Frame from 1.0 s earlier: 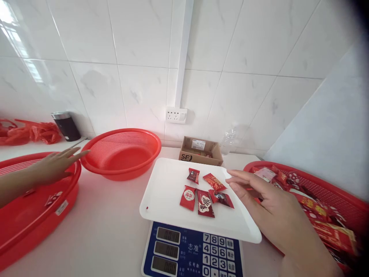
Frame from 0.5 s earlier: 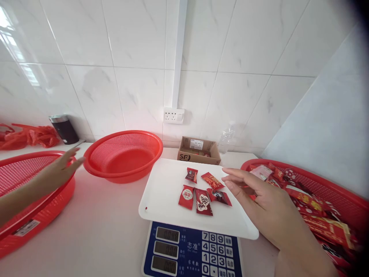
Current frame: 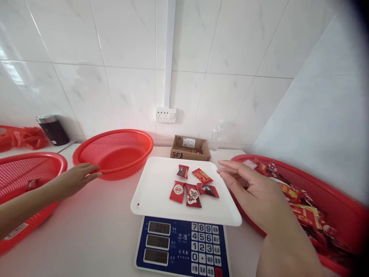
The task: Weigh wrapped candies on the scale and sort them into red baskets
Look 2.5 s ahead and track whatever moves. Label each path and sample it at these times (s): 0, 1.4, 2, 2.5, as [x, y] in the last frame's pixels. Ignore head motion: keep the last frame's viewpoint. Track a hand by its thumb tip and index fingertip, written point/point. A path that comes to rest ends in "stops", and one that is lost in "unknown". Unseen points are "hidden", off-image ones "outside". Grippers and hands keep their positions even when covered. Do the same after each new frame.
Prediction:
pair of red and white candies: [185, 194] [130, 149] [119, 166] [119, 166]
small red and black candy: [183, 171] [183, 171] [186, 171] [202, 171]
red and gold candy: [202, 176] [202, 176] [202, 176] [211, 173]
dark red and black candy: [208, 190] [210, 190] [207, 186] [209, 180]
left hand: [102, 168]/[102, 168] [136, 152]/[129, 150] [189, 175]/[189, 165] [210, 179]/[205, 164]
right hand: [223, 172]/[217, 162] [213, 192]/[207, 184] [210, 189]/[204, 189] [216, 175]/[208, 170]

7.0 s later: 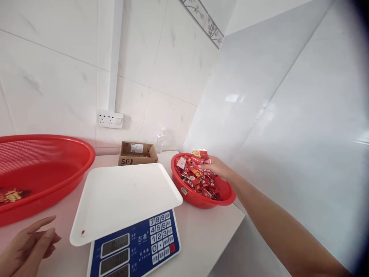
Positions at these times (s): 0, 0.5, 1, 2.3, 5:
red packet with black character: [199, 160] [130, 199] stops
red and yellow snack packet: [200, 154] [142, 171] [152, 193] [155, 198] [155, 198]
right hand: [197, 167]/[195, 161] [145, 179]/[142, 177] [160, 179]/[147, 176] [132, 179]/[134, 169] [196, 171]/[197, 174]

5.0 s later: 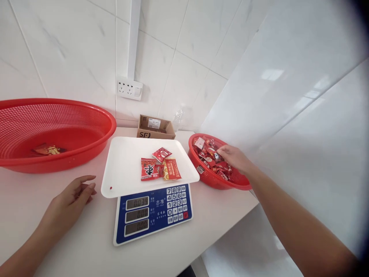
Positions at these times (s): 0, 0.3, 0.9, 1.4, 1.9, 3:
small dark brown and red candy: [220, 155] [177, 163] [164, 167] stops
right hand: [217, 152]/[217, 155] [176, 154]/[177, 158] [213, 165]/[208, 169] [192, 183]/[190, 189] [188, 185]/[186, 189] [189, 182]/[187, 186]

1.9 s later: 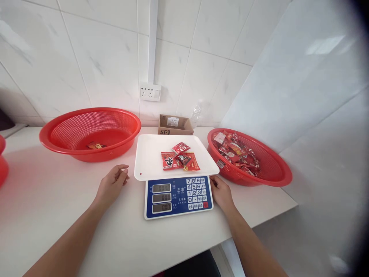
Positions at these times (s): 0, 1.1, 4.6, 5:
left hand: [128, 169]/[128, 168] [130, 173]/[130, 173] [108, 133]/[105, 132] [187, 166]/[188, 151]

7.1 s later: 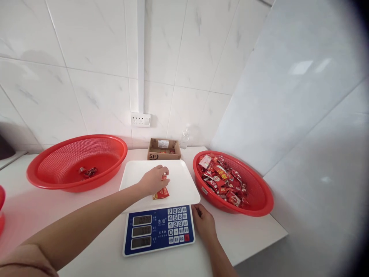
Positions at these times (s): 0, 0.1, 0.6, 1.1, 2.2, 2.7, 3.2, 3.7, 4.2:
red and yellow snack packet: [161, 192] [163, 192] [152, 195] [146, 200] [113, 162] stops
red KitKat packet: [164, 178] [164, 181] [158, 181] [152, 184] [74, 177] stops
small red and white candy: hidden hidden hidden hidden hidden hidden hidden [160, 180] [152, 183]
maroon candy packet: hidden hidden hidden hidden hidden hidden [226, 169] [169, 174] [169, 179]
left hand: [168, 181]/[169, 176] [171, 187]/[168, 177] [160, 183]/[161, 178] [156, 188]/[153, 188] unknown
right hand: [193, 205]/[190, 211] [192, 206]/[190, 210] [193, 205]/[190, 211] [194, 205]/[191, 212] [223, 197]/[220, 192] [220, 197]/[218, 195] [220, 170]/[221, 169] [162, 182]/[165, 177] [166, 179]/[167, 173]

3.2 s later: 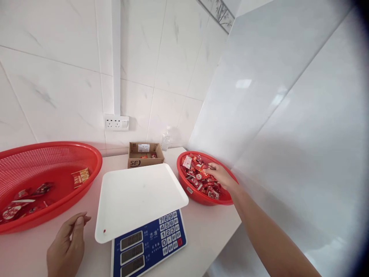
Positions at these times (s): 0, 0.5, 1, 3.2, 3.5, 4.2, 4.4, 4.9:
small red and white candy: hidden [148, 190] [140, 195] stops
maroon candy packet: [209, 168] [159, 182] [158, 187] [151, 190] stops
long orange-red candy: hidden hidden hidden hidden [201, 171] [159, 204] stops
right hand: [203, 170]/[204, 169] [152, 192]/[153, 186] [155, 187]/[154, 181] unknown

